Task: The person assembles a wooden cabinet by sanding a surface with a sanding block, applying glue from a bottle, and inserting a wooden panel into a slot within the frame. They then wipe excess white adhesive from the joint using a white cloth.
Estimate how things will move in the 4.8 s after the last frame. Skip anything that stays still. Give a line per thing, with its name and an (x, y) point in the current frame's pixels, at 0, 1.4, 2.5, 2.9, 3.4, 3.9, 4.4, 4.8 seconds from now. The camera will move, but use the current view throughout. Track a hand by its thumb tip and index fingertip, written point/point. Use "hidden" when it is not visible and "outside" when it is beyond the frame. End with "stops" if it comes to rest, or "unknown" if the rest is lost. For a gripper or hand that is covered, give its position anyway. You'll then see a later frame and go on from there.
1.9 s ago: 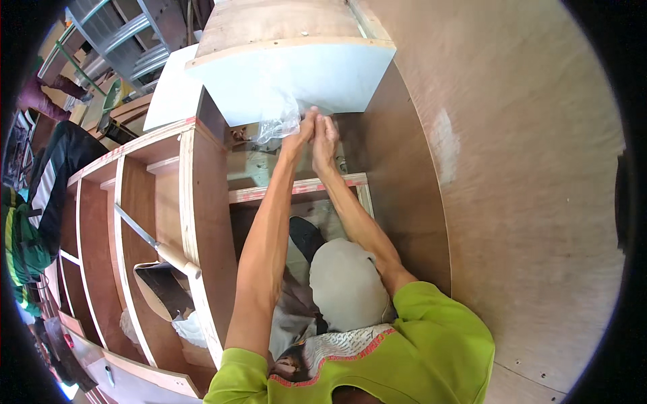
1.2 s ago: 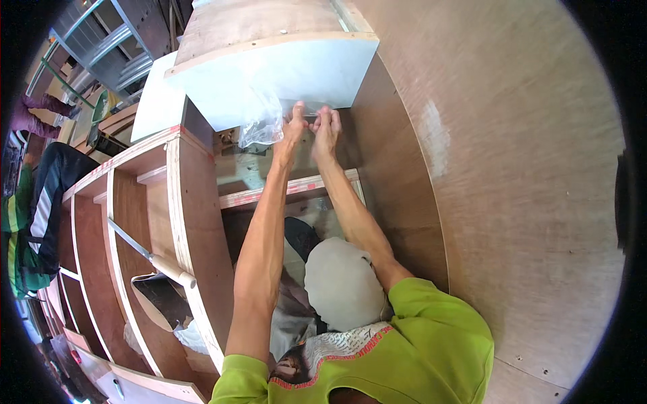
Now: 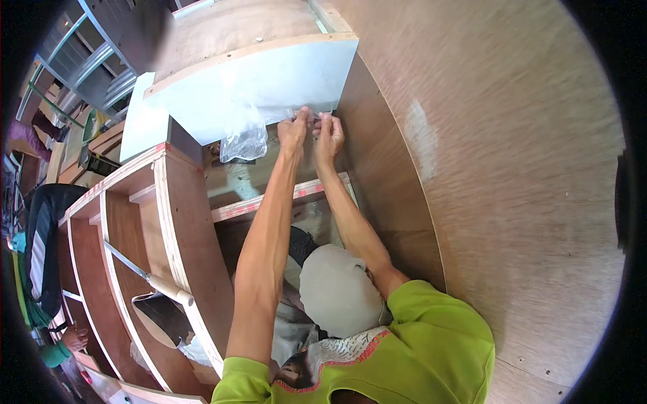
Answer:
clear plastic film: (247, 135) (260, 127) (263, 121) (267, 122) (261, 133) (251, 137) (242, 143) (237, 165)
left hand: (305, 108)/(310, 115) (307, 102)/(319, 110) (304, 91)/(315, 97) (305, 98)/(312, 102) (288, 120)/(299, 123) (277, 140)/(287, 141) (266, 158)/(276, 158) (255, 184)/(266, 185)
right hand: (328, 114)/(320, 117) (332, 119)/(321, 124) (320, 102)/(318, 103) (321, 64)/(324, 69) (291, 100)/(295, 101) (277, 132)/(280, 132) (266, 151)/(267, 150) (257, 182)/(260, 175)

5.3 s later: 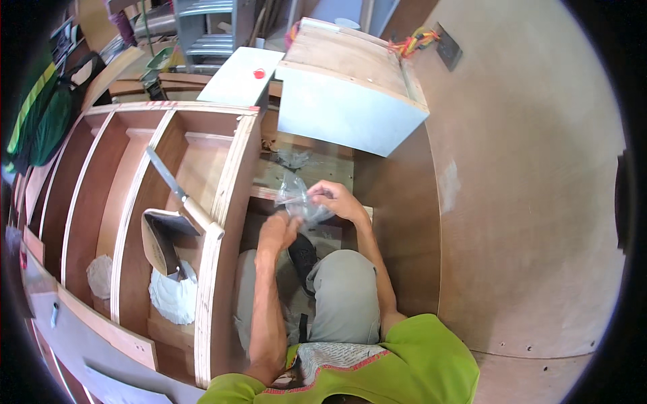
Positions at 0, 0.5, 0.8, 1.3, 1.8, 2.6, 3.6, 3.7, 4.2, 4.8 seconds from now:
clear plastic film: (299, 201) (317, 194) (347, 165) hidden hidden hidden hidden hidden hidden hidden
left hand: (300, 221)/(293, 218) (318, 186)/(309, 177) (294, 109)/(279, 100) (289, 103)/(282, 86) (288, 91)/(283, 80) (280, 80)/(282, 81) (277, 83)/(281, 80) (276, 82)/(279, 79) (197, 64)/(204, 73) (143, 178)/(138, 181)
right hand: (316, 198)/(312, 186) (323, 195)/(322, 178) (337, 171)/(352, 153) (329, 186)/(332, 178) (329, 187)/(330, 181) (327, 186)/(329, 182) (330, 187)/(331, 184) (328, 187)/(329, 184) (291, 142)/(288, 136) (285, 77)/(282, 74)

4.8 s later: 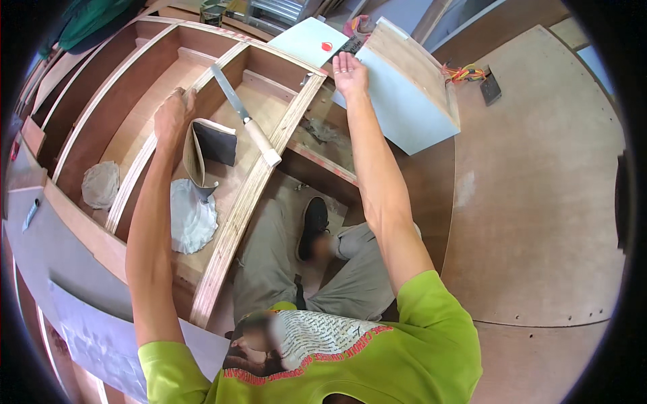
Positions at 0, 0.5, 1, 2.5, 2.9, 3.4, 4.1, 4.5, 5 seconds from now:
metal file with pale handle: (247, 119) (247, 119) (245, 119) (346, 75) (341, 70) (340, 76) (339, 72) (335, 71) (341, 64)
right hand: (353, 56)/(350, 54) (361, 57)/(353, 55) (234, 91)/(235, 90) (340, 64)/(345, 56) (338, 58)/(341, 55) (337, 63)/(342, 60) (338, 60)/(343, 54) (339, 59)/(341, 56) (342, 55)/(347, 51)

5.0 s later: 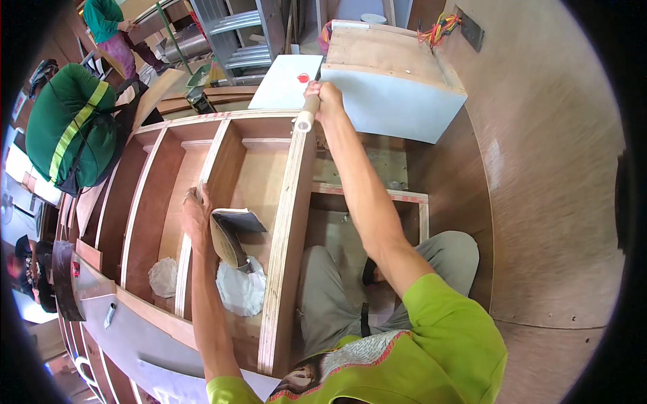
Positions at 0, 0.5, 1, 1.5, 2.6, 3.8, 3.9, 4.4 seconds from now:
metal file with pale handle: (312, 97) (293, 140) (262, 159) (252, 177) stops
left hand: (205, 186)/(196, 192) (201, 189)/(192, 194) (203, 188)/(194, 194) (199, 193)/(189, 200) (204, 197)/(195, 206) (201, 190)/(189, 195) stops
right hand: (311, 86)/(314, 80) (282, 123)/(282, 119) (250, 144)/(250, 143) (310, 81)/(310, 81) (319, 87)/(314, 90) (315, 87)/(315, 88) (317, 82)/(318, 84) (318, 79)/(317, 83)

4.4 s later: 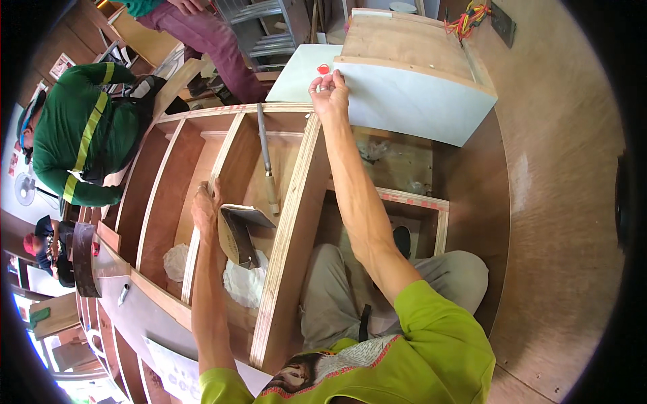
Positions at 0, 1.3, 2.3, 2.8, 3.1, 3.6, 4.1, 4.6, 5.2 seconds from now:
right hand: (339, 70)/(339, 74) (340, 69)/(341, 73) (332, 79)/(324, 85) (283, 129)/(277, 119) (283, 129)/(278, 119) (283, 132)/(279, 124) (284, 131)/(280, 123) (286, 131)/(283, 124) (282, 129)/(283, 128)

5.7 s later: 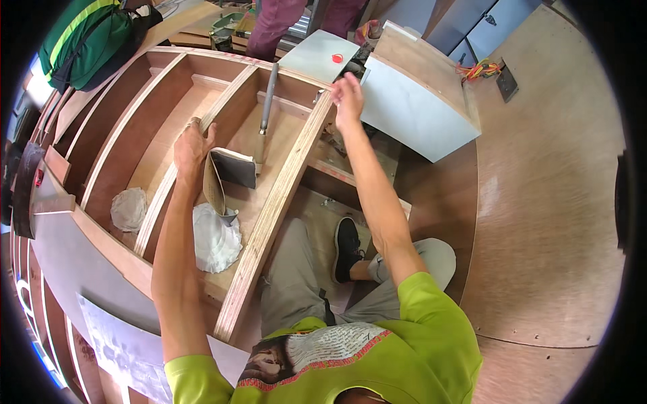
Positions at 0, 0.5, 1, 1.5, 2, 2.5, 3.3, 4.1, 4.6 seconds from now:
white laminated panel with red sticker: (318, 57) (318, 57) (318, 57) (304, 72) (312, 73) (310, 78) (334, 90) (321, 67) (313, 59)
left hand: (213, 125)/(198, 126) (213, 126)/(198, 126) (210, 131)/(195, 129) (209, 146)/(196, 143) (209, 154)/(198, 146) (211, 154)/(200, 146) (212, 154)/(201, 145) stops
right hand: (343, 79)/(343, 75) (352, 69)/(352, 64) (308, 58)/(313, 51) (326, 77)/(331, 88) (336, 81)/(329, 92) (337, 78)/(333, 93) (363, 91)/(359, 108) (313, 63)/(323, 52) (301, 78)/(307, 77)

